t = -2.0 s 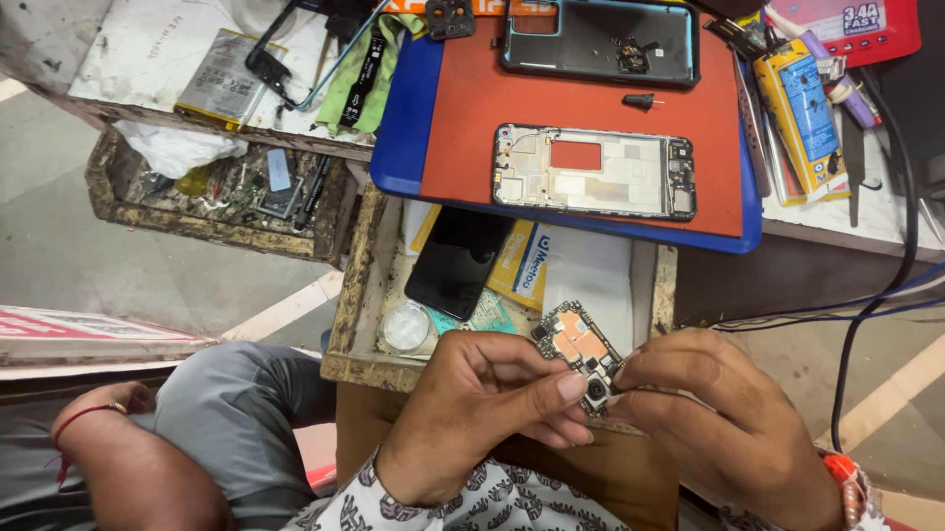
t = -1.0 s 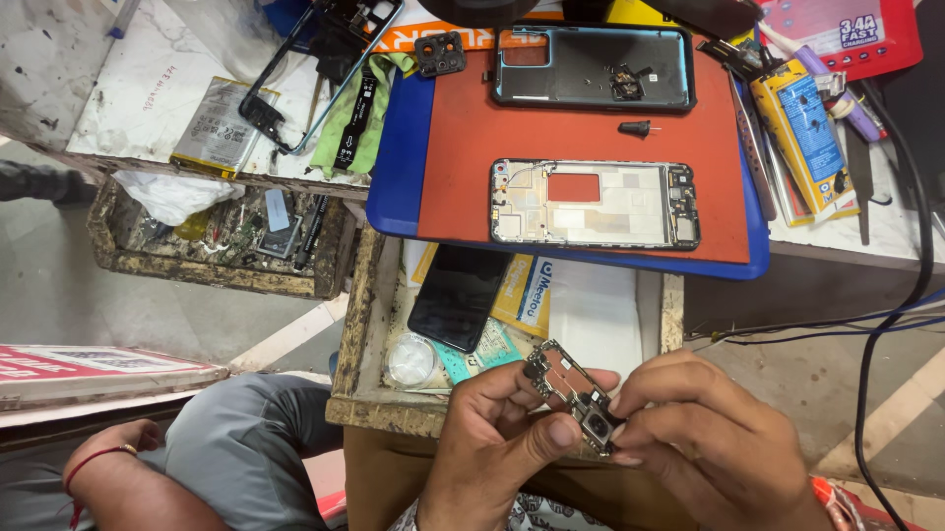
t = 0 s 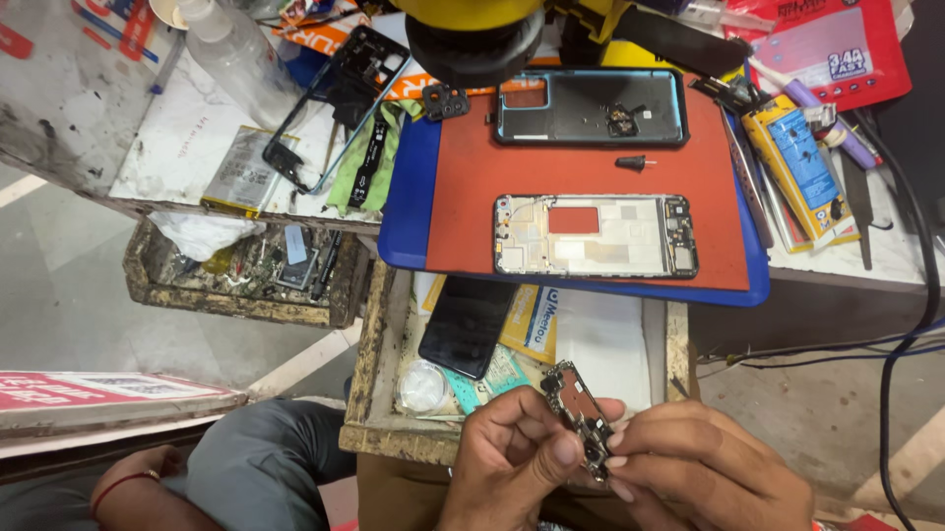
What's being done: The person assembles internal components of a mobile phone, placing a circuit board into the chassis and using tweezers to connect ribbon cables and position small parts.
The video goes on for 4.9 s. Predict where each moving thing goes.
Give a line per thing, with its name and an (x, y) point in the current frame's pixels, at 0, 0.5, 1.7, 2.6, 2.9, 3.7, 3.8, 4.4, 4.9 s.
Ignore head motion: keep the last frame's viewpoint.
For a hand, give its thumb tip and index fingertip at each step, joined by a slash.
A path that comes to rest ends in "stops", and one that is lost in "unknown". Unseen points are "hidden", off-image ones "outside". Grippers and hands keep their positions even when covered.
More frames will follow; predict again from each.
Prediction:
phone circuit board with copper shield: (579, 416) (580, 413) (577, 413) (572, 410) (572, 410) (556, 412) (556, 417) (557, 396) (556, 399)
left hand: (573, 430)/(569, 434) (573, 424)/(570, 432) (567, 418)/(586, 402) (565, 415)/(589, 395) (563, 422)/(587, 401) (570, 445)/(566, 383) (575, 453)/(569, 380) (555, 430)/(555, 392) (559, 425)/(562, 411)
right hand: (604, 474)/(623, 459) (593, 475)/(619, 463) (604, 473)/(622, 451) (594, 447)/(614, 429) (596, 452)/(617, 438) (616, 432)/(594, 365) (610, 426)/(589, 370) (607, 428)/(612, 374) (605, 422)/(610, 375)

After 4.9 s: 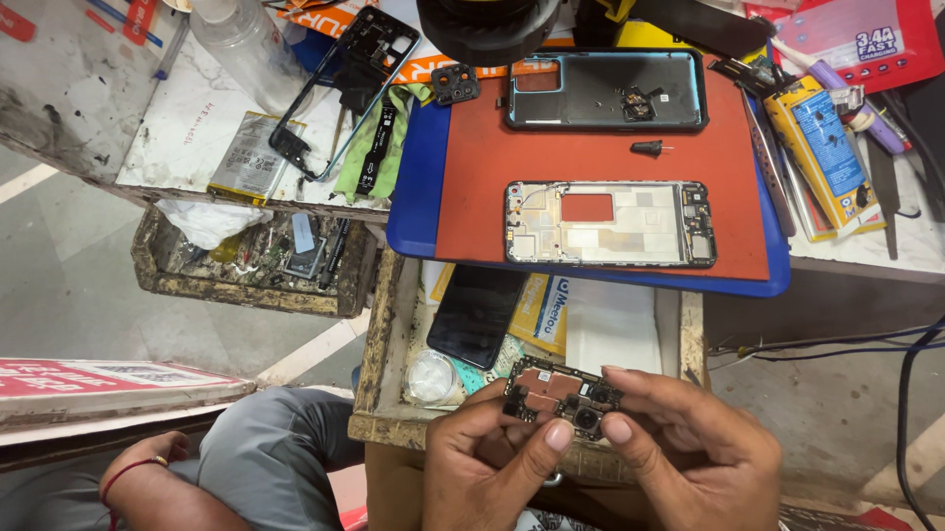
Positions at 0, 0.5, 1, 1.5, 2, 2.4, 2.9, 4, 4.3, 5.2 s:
phone circuit board with copper shield: (561, 397) (561, 396) (562, 399) (562, 384) (570, 393) (575, 361) (572, 240) (566, 239) (556, 245) (564, 235)
left hand: (564, 423)/(567, 408) (561, 425)/(569, 409) (564, 426)/(573, 408) (548, 411)/(556, 416) (554, 414)/(545, 416) (541, 370)/(541, 381) (520, 200)/(494, 189) (514, 198)/(495, 194) (515, 189)/(498, 186) (522, 164)/(504, 165)
right hand: (611, 420)/(616, 373) (613, 418)/(617, 375) (614, 419)/(614, 379) (615, 426)/(619, 370) (594, 450)/(582, 322) (589, 420)/(598, 281) (577, 295)/(575, 201) (569, 292)/(565, 220) (560, 298)/(554, 204) (568, 289)/(591, 216)

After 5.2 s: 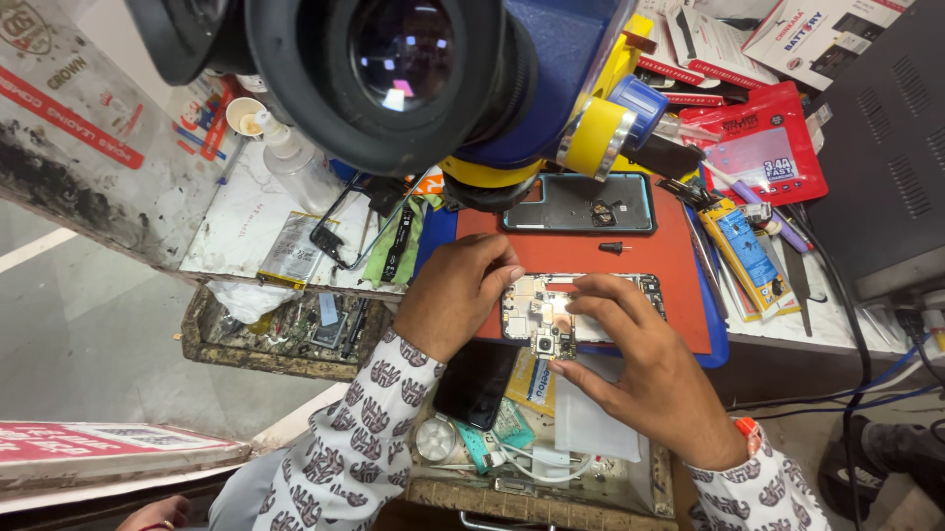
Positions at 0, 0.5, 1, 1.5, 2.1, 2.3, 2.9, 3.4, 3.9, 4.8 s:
phone circuit board with copper shield: (552, 323) (521, 315) (521, 312) stops
left hand: (521, 269)/(507, 268) (519, 268)/(505, 264) (519, 266)/(505, 265) (519, 266)/(505, 265) (519, 266)/(503, 268) (519, 268)/(503, 267) (514, 270)/(503, 270) (514, 326)/(499, 278) (509, 325)/(497, 276) (506, 332)/(504, 279)
right hand: (556, 366)/(572, 310) (526, 359)/(541, 314) (522, 358)/(536, 321) (524, 351)/(536, 314) (527, 349)/(536, 313) (525, 347)/(534, 311) stops

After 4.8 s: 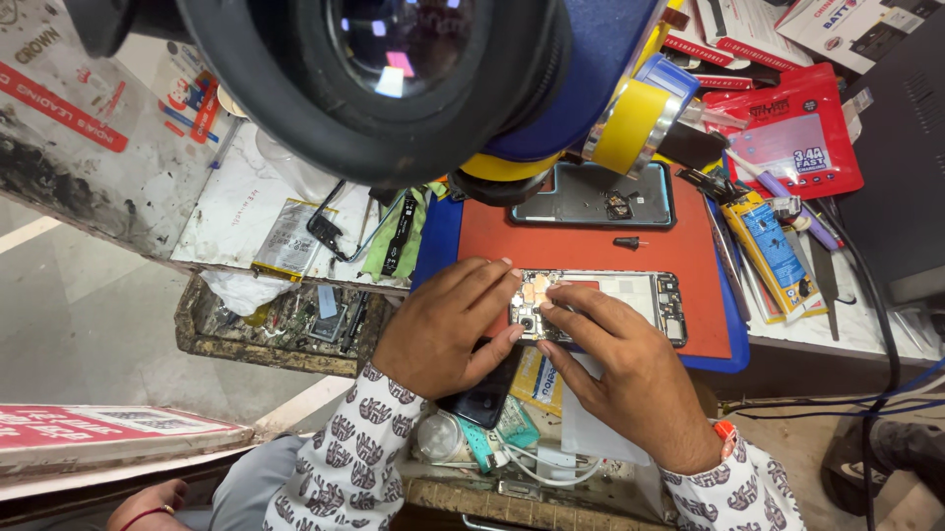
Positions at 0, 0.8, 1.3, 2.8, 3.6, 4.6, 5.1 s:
left hand: (516, 332)/(516, 274) (538, 354)/(520, 295) (536, 351)/(525, 295) (535, 351)/(524, 297) (535, 347)/(527, 294) (531, 341)/(515, 290) (529, 339)/(514, 287)
right hand: (545, 350)/(544, 306) (561, 321)/(556, 293) (537, 284)/(520, 270) (572, 296)/(524, 274) (566, 285)/(531, 259) (528, 285)/(528, 268) (564, 276)/(549, 258)

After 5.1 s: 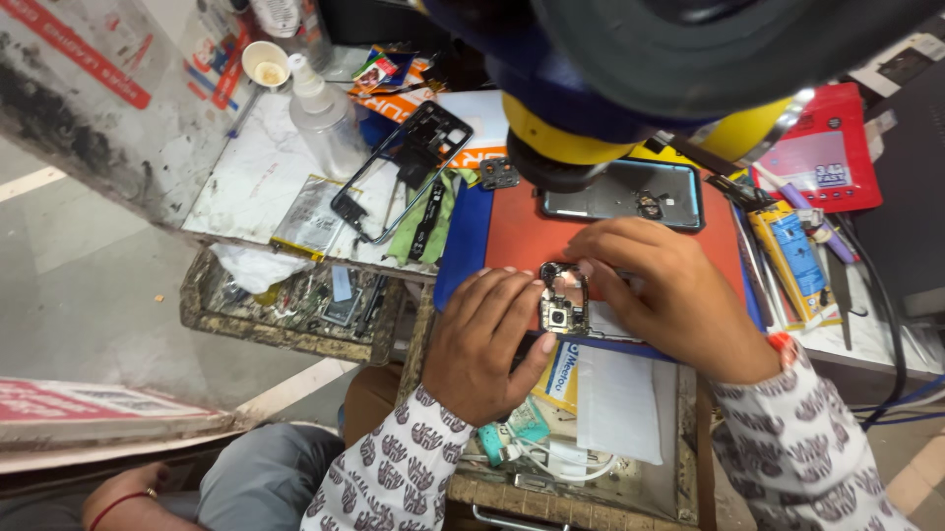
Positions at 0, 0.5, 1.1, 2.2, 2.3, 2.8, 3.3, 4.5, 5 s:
phone circuit board with copper shield: (563, 298) (563, 298) (559, 301) (559, 300) (560, 300) (557, 301) (522, 297) (520, 306) (503, 304)
metal tweezers: (752, 270) (754, 267) (856, 353) (758, 465) (755, 465) (727, 472) (704, 478) (642, 294) (610, 298)
left hand: (550, 336)/(537, 282) (556, 344)/(533, 265) (533, 283)/(539, 264) (545, 277)/(539, 266) (545, 275)/(542, 265) (549, 270)/(537, 262) (487, 280)/(486, 271) (548, 361)/(519, 322) (556, 368)/(525, 322)
right hand: (591, 272)/(576, 253) (748, 289)/(761, 278) (894, 386)/(891, 371) (794, 436)/(841, 423) (791, 437)/(838, 424) (756, 439)/(787, 423) (735, 442)/(762, 423) (596, 301)/(596, 272) (586, 296)/(582, 280)

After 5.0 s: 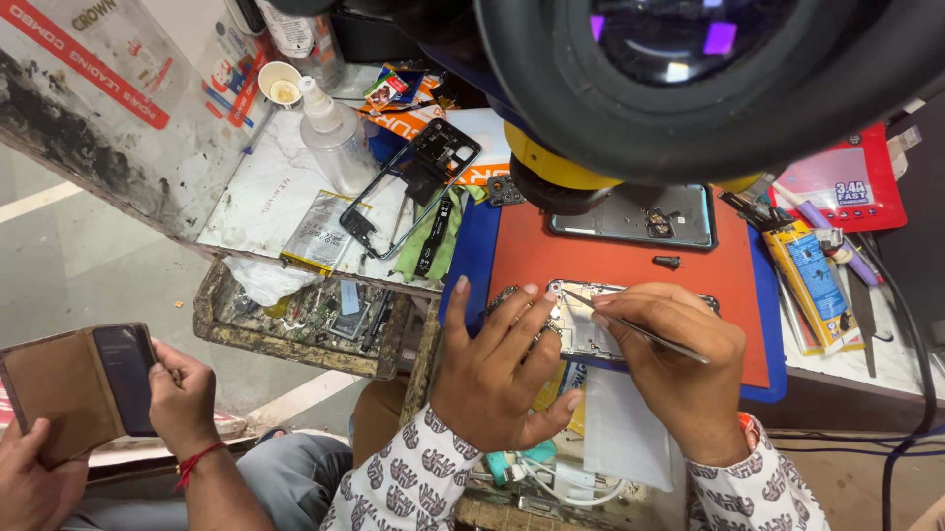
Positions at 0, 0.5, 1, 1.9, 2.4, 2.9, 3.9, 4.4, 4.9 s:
metal tweezers: (635, 324) (634, 327) (636, 328) (635, 334) (634, 376) (617, 497) outside (748, 507) (735, 505)
tiny black phone component: hidden hidden hidden hidden (593, 312) (584, 441) (588, 501) (609, 500) (598, 507)
left hand: (578, 390)/(546, 342) (585, 389)/(550, 331) (585, 387)/(550, 329) (582, 377)/(552, 324) (550, 356)/(539, 320) (592, 471)/(586, 424) (576, 499)/(604, 487) (580, 498)/(607, 484) (590, 519)/(602, 488)
right hand: (609, 319)/(605, 303) (609, 320)/(605, 303) (606, 321)/(605, 302) (611, 323)/(603, 308) (644, 371)/(630, 361) outside/(641, 522) outside (716, 514)/(729, 493) (707, 522)/(716, 489)

